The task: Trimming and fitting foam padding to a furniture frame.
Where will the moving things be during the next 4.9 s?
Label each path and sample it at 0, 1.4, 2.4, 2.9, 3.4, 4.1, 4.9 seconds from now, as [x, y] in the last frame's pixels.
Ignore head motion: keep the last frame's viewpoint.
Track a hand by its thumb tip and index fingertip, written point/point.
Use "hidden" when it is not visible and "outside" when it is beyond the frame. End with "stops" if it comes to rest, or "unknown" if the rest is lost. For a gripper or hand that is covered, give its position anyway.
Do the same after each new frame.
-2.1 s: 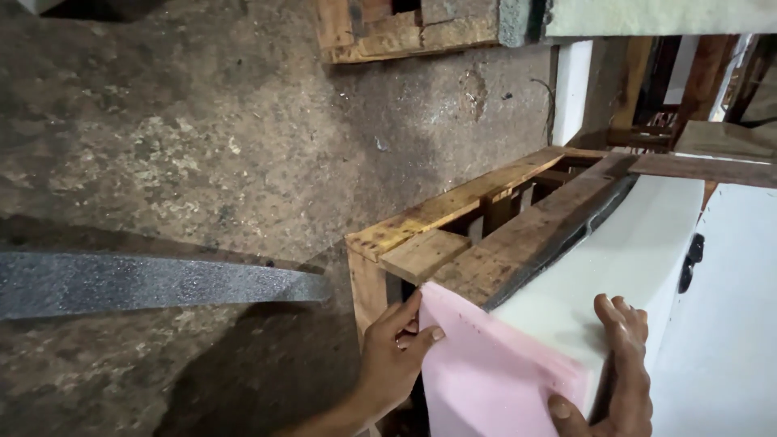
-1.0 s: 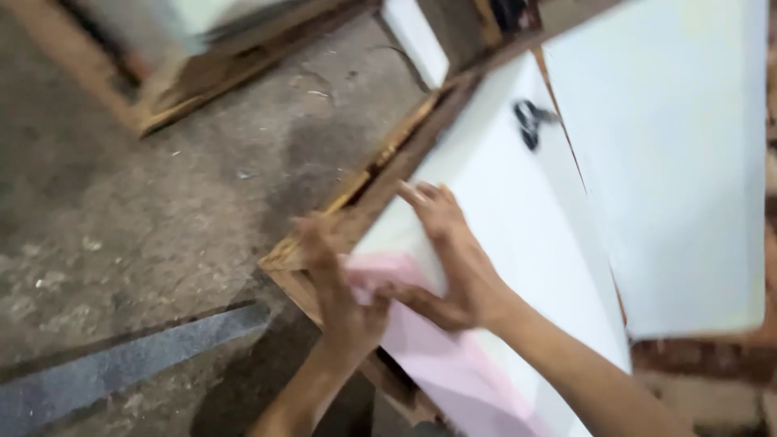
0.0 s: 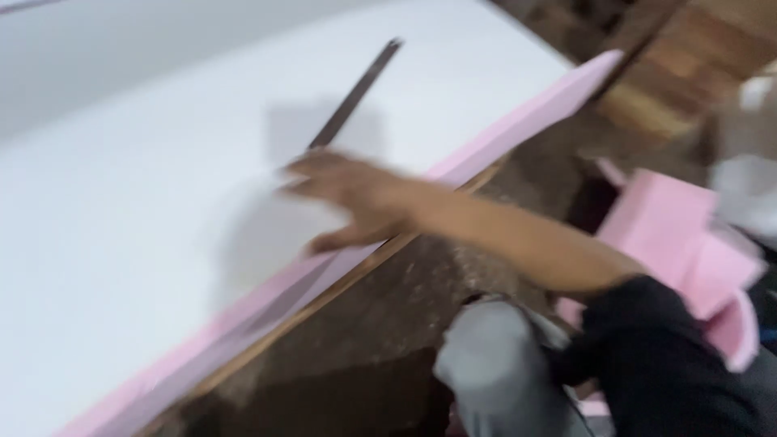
long pink foam strip: [340, 261] [344, 237] [369, 233] [373, 230] [364, 240] [383, 228] [393, 214]
left hand: [41, 355]/[17, 340] [340, 223]/[308, 153] [361, 236]/[351, 181] [361, 236]/[351, 180] [357, 233]/[346, 174] [355, 227]/[345, 169] [363, 225]/[355, 163]
right hand: [307, 266]/[271, 198] [369, 256]/[339, 182] [385, 237]/[375, 235] [384, 236]/[374, 236] [389, 234]/[369, 232] [382, 245]/[369, 241] [370, 228]/[364, 231]

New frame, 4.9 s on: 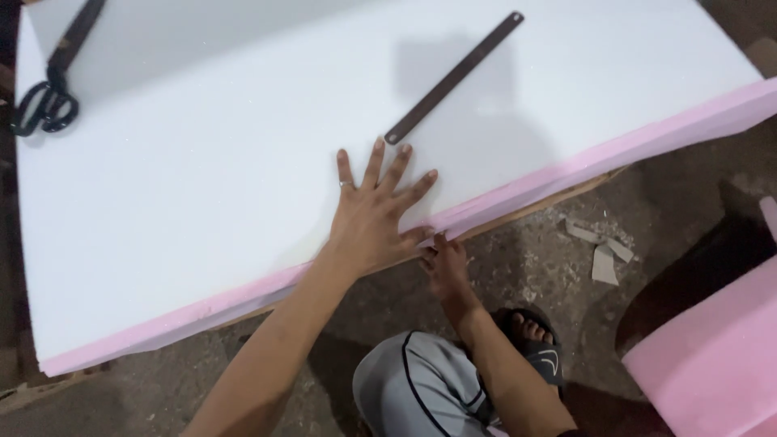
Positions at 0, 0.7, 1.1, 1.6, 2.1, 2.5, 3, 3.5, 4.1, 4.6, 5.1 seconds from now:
long pink foam strip: [467, 218] [465, 216] [461, 222] [460, 225] [443, 226] [442, 232] [411, 242] [406, 244] [350, 232] [322, 239] [322, 239]
left hand: [433, 239]/[436, 173] [435, 237]/[437, 175] [436, 237]/[436, 175] [441, 238]/[437, 175] [367, 307]/[363, 220] [350, 296]/[362, 220] [338, 291]/[361, 216] [353, 276]/[330, 193] [233, 164]/[201, 128] [239, 217]/[179, 172] [115, 313]/[69, 312]
right hand: [440, 231]/[434, 232] [406, 251]/[405, 254] [410, 262]/[400, 265] [399, 254]/[394, 251] [403, 254]/[393, 256] [390, 267]/[380, 265] [376, 292]/[388, 264] [361, 254]/[355, 240] [277, 221]/[240, 155] [240, 211]/[192, 152] [236, 232]/[172, 183]

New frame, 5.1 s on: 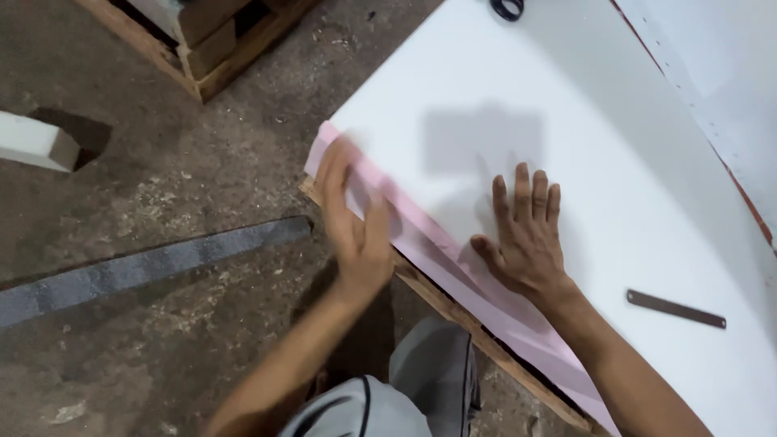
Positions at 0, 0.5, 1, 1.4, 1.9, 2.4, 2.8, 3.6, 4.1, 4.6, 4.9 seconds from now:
long pink foam strip: [516, 328] [517, 322] [511, 317] [511, 311] [493, 313] [501, 308] [524, 321] [560, 397] [567, 403] [569, 408] [536, 390]
left hand: [406, 197]/[380, 151] [386, 244]/[387, 244] [388, 250]/[390, 241] [387, 244]/[388, 238] [395, 208]/[342, 159] [431, 223]/[426, 164] [475, 280]/[476, 192] [500, 266]/[516, 198] [501, 269]/[513, 203] [579, 314]/[589, 251] [595, 406]/[634, 343]
right hand: [471, 242]/[498, 180] [470, 233]/[494, 170] [470, 236]/[492, 172] [470, 234]/[493, 170] [466, 234]/[490, 171] [468, 230]/[494, 169] [470, 230]/[495, 169] [486, 325]/[528, 279] [514, 332]/[568, 292] [528, 365]/[580, 317] [573, 386]/[626, 347]

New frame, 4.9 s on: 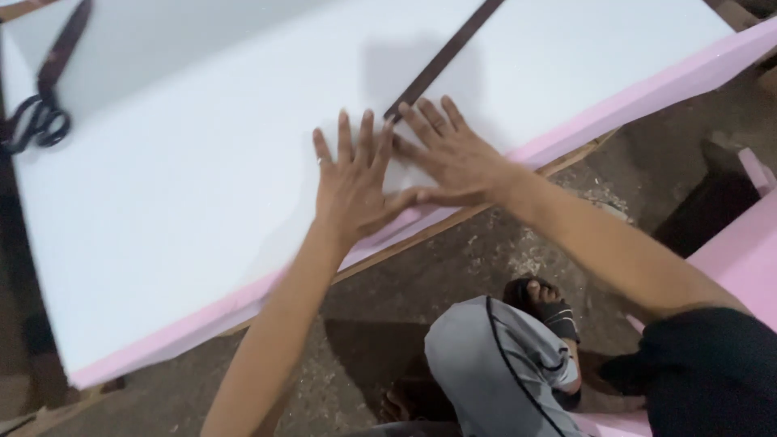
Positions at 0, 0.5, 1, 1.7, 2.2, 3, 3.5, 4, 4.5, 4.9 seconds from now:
long pink foam strip: [431, 211] [436, 222] [520, 197] [527, 194] [551, 182] [528, 188] [513, 213] [433, 223] [466, 234] [545, 170]
left hand: [425, 195]/[390, 122] [434, 216]/[405, 141] [659, 128]/[654, 76] [713, 121]/[719, 73] [688, 118]/[695, 78] [668, 108]/[685, 45] [668, 108]/[686, 45] [655, 116]/[679, 55] [660, 118]/[686, 55] [674, 111]/[690, 54]
right hand: [409, 201]/[388, 134] [406, 218]/[396, 150] [384, 250]/[390, 181] [687, 150]/[642, 147] [712, 172]/[690, 184] [571, 183]/[562, 178] [595, 201]/[589, 199] [490, 217]/[477, 214] [475, 233]/[465, 226] [493, 240]/[485, 234]

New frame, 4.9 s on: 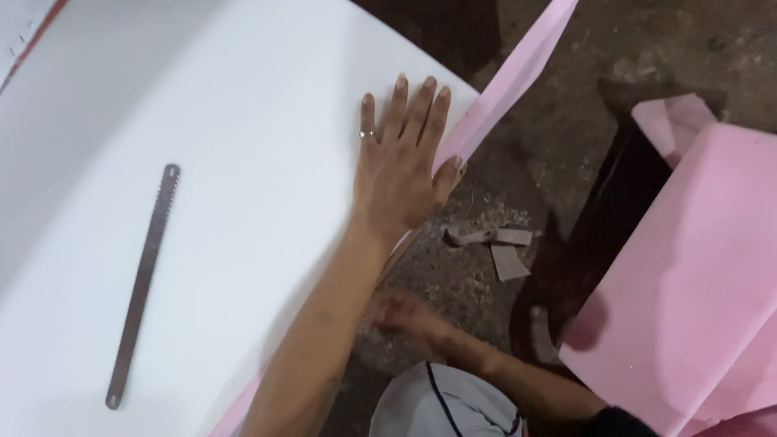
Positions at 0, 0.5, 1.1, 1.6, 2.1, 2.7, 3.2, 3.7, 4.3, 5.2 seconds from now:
long pink foam strip: [328, 322] [437, 175] [457, 159] [454, 132] [458, 137] [322, 301] [293, 322] [323, 304] [295, 351] [279, 371]
left hand: [458, 158]/[441, 87] [449, 154]/[445, 92] [450, 154]/[446, 94] [456, 151]/[435, 80] [456, 134]/[443, 70] [452, 101]/[435, 39] [348, 191]/[320, 121] [350, 183]/[317, 116] [338, 180]/[309, 116] [386, 234]/[365, 151]
right hand: [385, 309]/[378, 302] [501, 128]/[466, 131] [499, 135]/[507, 138] [465, 129]/[513, 74] [461, 142]/[486, 118] [400, 234]/[390, 227] [371, 242]/[362, 261] [378, 240]/[359, 239] [391, 227]/[383, 234] [391, 216]/[374, 218]

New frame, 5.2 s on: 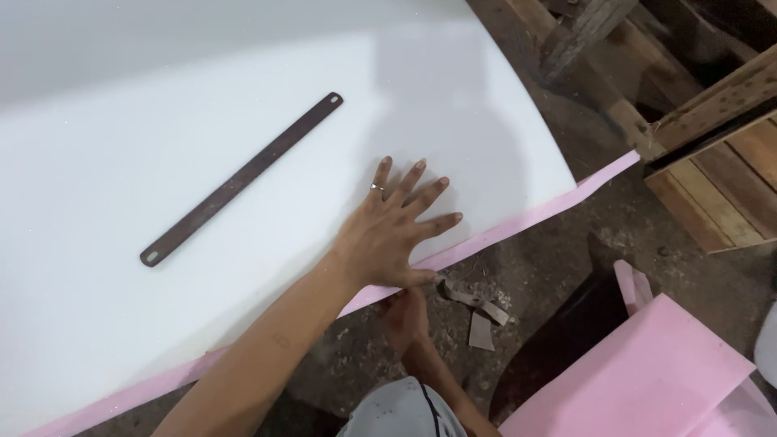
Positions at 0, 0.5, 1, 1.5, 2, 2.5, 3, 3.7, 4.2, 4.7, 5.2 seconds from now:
long pink foam strip: [225, 358] [234, 353] [225, 355] [238, 337] [244, 336] [235, 332] [204, 364] [268, 346] [259, 322] [229, 322] [244, 319]
left hand: [436, 286]/[458, 217] [446, 283]/[463, 216] [444, 276]/[463, 207] [450, 264]/[464, 196] [359, 278]/[362, 201] [284, 295]/[296, 232] [265, 390]/[298, 270] [271, 374]/[298, 278] [171, 415]/[176, 341] [139, 370]/[136, 315] [128, 408]/[96, 310]
right hand: [409, 274]/[392, 268] [472, 245]/[453, 231] [500, 246]/[472, 270] [387, 281]/[381, 282] [357, 311]/[336, 307] [331, 305]/[320, 308] [299, 334]/[288, 316] [314, 315]/[320, 301] [292, 308]/[306, 288] [249, 325]/[229, 340] [242, 336]/[230, 333]

